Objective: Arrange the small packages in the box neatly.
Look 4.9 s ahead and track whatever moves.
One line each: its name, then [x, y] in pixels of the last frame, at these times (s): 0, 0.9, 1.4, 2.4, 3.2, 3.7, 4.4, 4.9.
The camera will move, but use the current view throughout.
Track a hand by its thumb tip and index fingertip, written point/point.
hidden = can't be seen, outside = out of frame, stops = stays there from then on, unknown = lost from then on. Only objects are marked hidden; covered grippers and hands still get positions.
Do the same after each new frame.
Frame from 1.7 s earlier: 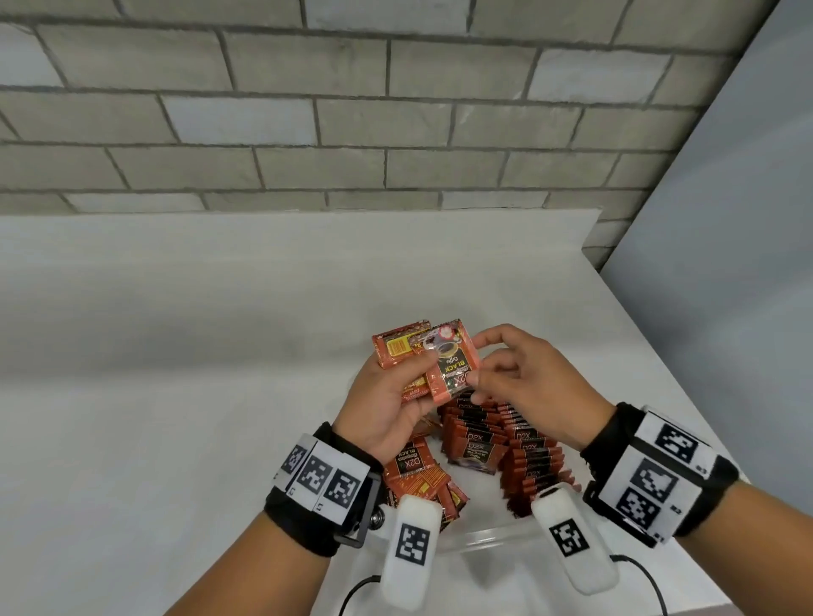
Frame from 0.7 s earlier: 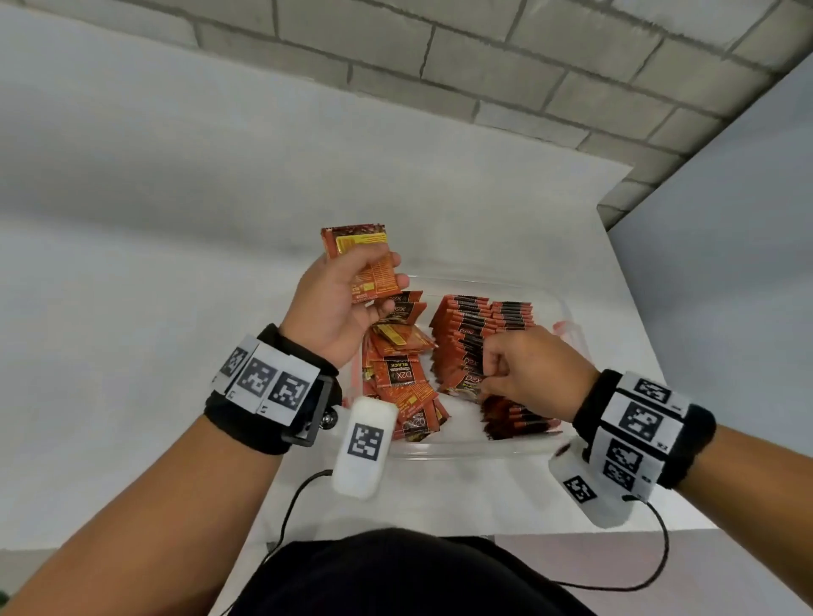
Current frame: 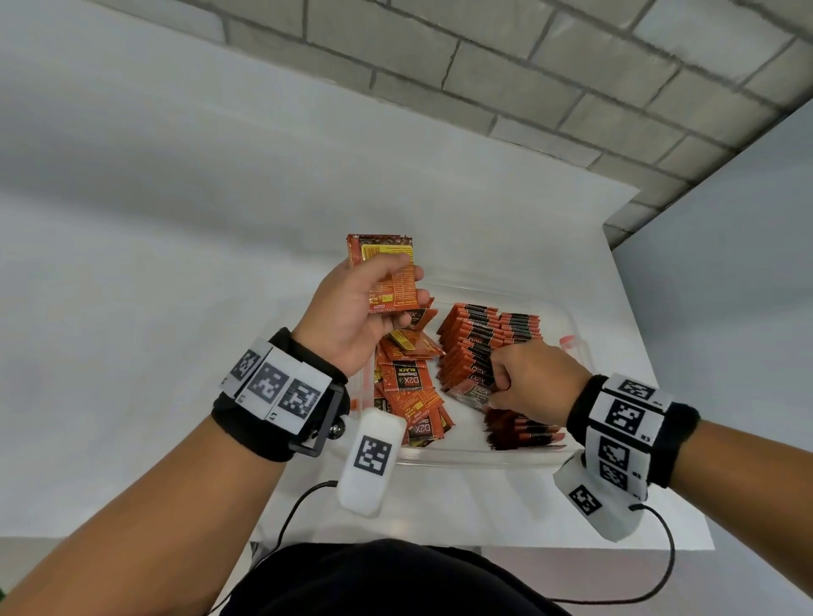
orange coffee sachet: [474, 392] [478, 384] [470, 413] [469, 377] [468, 378] [458, 372] [467, 370] [467, 374]
orange coffee sachet: [387, 274] [404, 291] [421, 308] [409, 296] stops
left hand: [407, 257]/[409, 257] [412, 276]/[425, 279] [429, 296]/[436, 292] [414, 284]/[424, 281] [414, 278]/[425, 275] [414, 281]/[426, 277] stops
right hand: [491, 391]/[503, 389] [489, 390]/[516, 378] [474, 394]/[484, 397] [492, 368]/[490, 377] [489, 367]/[476, 325] [467, 403]/[474, 413] [464, 419]/[466, 410] [471, 411]/[499, 418]

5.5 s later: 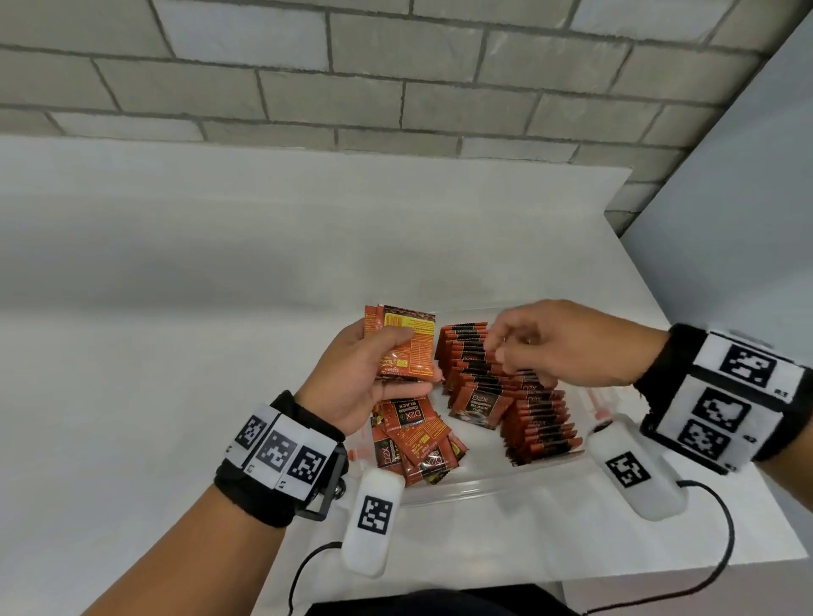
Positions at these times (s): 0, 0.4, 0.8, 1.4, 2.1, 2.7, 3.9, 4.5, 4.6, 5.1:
orange coffee sachet: [408, 343] [459, 335] [448, 313] [484, 405] [473, 411] [475, 414] stops
orange coffee sachet: hidden [410, 318] [389, 305] [377, 303] [363, 324] [383, 333] [448, 313] [454, 296] [459, 291] [474, 334]
orange coffee sachet: hidden hidden hidden hidden hidden hidden [394, 286] [391, 279] [393, 280] [375, 304]
left hand: [414, 327]/[425, 326] [455, 312]/[457, 315] [430, 304]/[437, 292] [399, 281]/[408, 283] [381, 302]/[391, 302] [390, 322]/[401, 314] [438, 310]/[435, 274] [430, 278]/[435, 265] [431, 289]/[433, 268] [403, 287]/[403, 286]
right hand: [490, 356]/[482, 356] [478, 326]/[484, 313] [456, 356]/[466, 344] [493, 401]/[495, 393] [488, 396]/[495, 395] [467, 388]/[476, 381] [462, 347]/[479, 319] [470, 304]/[465, 301] [478, 295]/[475, 293] [489, 321]/[489, 317]

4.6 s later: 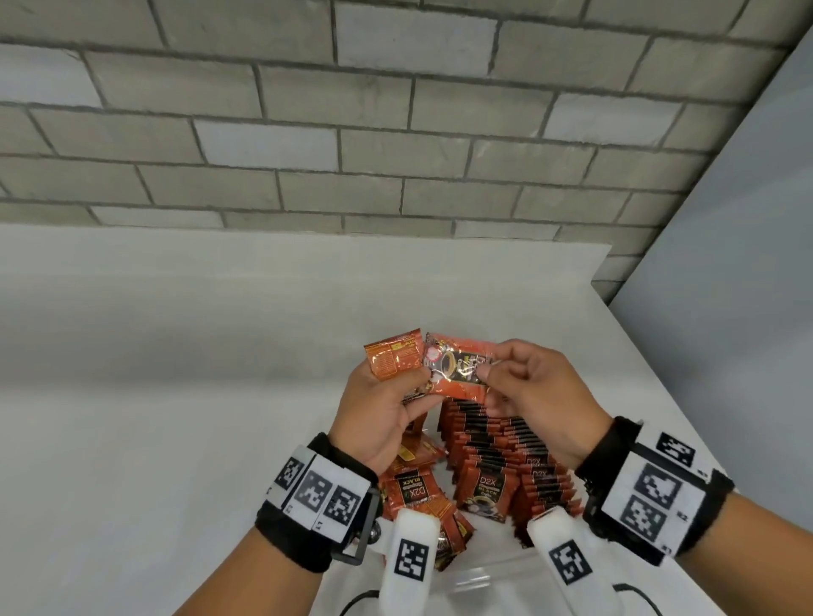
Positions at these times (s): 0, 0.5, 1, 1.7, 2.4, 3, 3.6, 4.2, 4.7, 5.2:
orange coffee sachet: [459, 367] [475, 409] [487, 495] [480, 496] [489, 492] [489, 492] [489, 492] [489, 492] hidden hidden
orange coffee sachet: [396, 358] [379, 381] [374, 390] [374, 395] [405, 403] [478, 406] [481, 387] [491, 405] [489, 497] [485, 503]
left hand: [432, 367]/[433, 346] [406, 365]/[406, 364] [392, 371]/[394, 367] [388, 375]/[392, 369] [401, 392]/[408, 385] [453, 375]/[466, 388] [467, 388]/[467, 381] [457, 388]/[455, 385] [469, 412]/[473, 429] [468, 420]/[473, 438]
right hand: [476, 371]/[473, 369] [489, 396]/[489, 392] [493, 477]/[502, 487] [495, 469]/[496, 480] [482, 450]/[485, 439] [499, 407]/[499, 400] [505, 394]/[502, 386] [512, 404]/[513, 404] [500, 486]/[501, 495] [507, 483]/[509, 493]

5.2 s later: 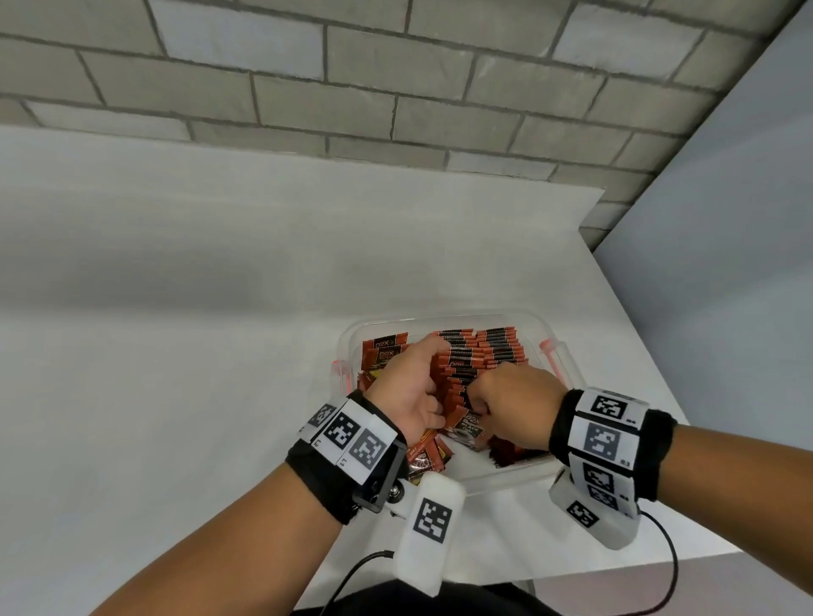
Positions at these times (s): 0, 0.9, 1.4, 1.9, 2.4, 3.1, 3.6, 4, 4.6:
left hand: [456, 350]/[460, 366] [451, 354]/[462, 371] [452, 359]/[460, 380] [458, 361]/[459, 385] [459, 354]/[467, 379] [459, 349]/[462, 374] [315, 341]/[318, 345] [343, 370]/[338, 358] [342, 367]/[338, 356]
right hand: [488, 409]/[489, 418] [487, 433]/[511, 438] [482, 457]/[498, 456] [480, 454]/[499, 457] [480, 448]/[491, 457] [484, 456]/[487, 461] [409, 421]/[428, 431] [414, 430]/[418, 426] [395, 400]/[405, 394]

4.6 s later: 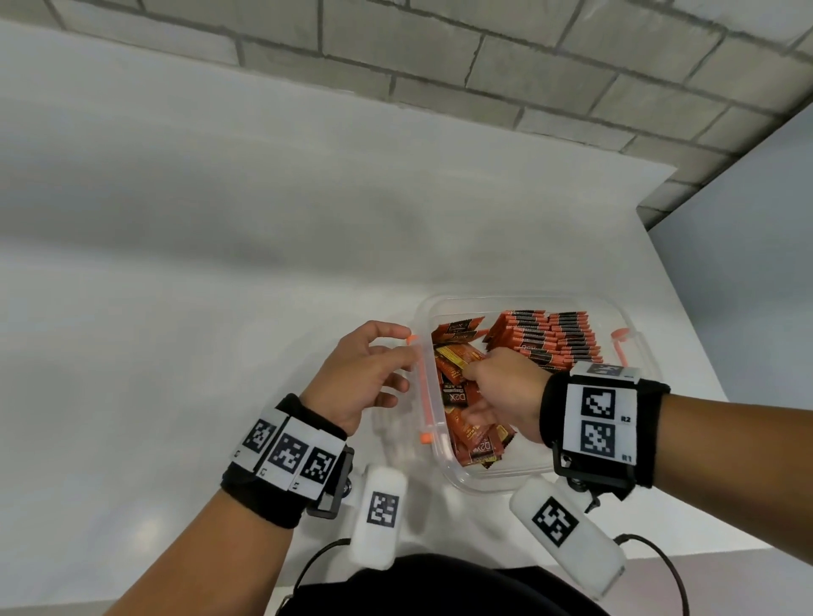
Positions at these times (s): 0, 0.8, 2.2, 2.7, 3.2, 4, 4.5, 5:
bunch of orange coffee sachets: [457, 366] [455, 351] [565, 270] [574, 303] [573, 309] [575, 315] [583, 312] [586, 305]
left hand: [422, 344]/[412, 330] [419, 343]/[412, 331] [547, 277]/[534, 272] [612, 281]/[604, 274] [596, 294]/[601, 293] [581, 311]/[575, 301] [559, 302]/[570, 294] [555, 268]/[571, 286]
right hand: [465, 379]/[469, 372] [449, 346]/[466, 312] [568, 294]/[606, 254] [580, 306]/[587, 253] [577, 318]/[601, 245] [594, 308]/[594, 285] [609, 303]/[613, 272] [589, 307]/[592, 272]

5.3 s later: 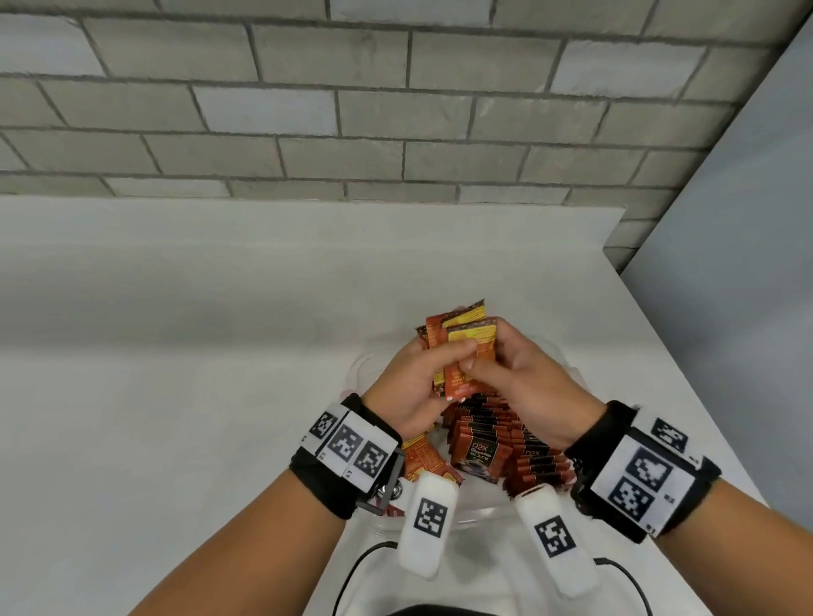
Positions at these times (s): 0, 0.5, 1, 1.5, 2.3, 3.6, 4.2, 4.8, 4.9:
bunch of orange coffee sachets: [460, 348] [468, 369] [463, 373] [434, 365] [396, 352] [398, 353] [416, 372] [401, 355] [405, 355]
orange coffee sachet: hidden hidden hidden [484, 335] [470, 450] [469, 457] [475, 463] stops
orange coffee sachet: hidden hidden hidden [442, 367] [402, 351] [403, 352] [448, 372] [439, 368] [446, 372]
left hand: [475, 339]/[490, 331] [483, 351]/[496, 353] [472, 342]/[491, 349] [440, 327]/[465, 342] [417, 338]/[419, 339] [414, 333]/[420, 335] [447, 373]/[459, 350] [442, 360]/[436, 333] [440, 362]/[439, 329]
right hand: [458, 353]/[449, 327] [445, 422]/[445, 293] [437, 428]/[445, 311] [493, 344]/[504, 337] [488, 431]/[488, 429] [490, 447]/[493, 441] [462, 353]/[459, 324] [449, 396]/[455, 375] [463, 360]/[463, 329]

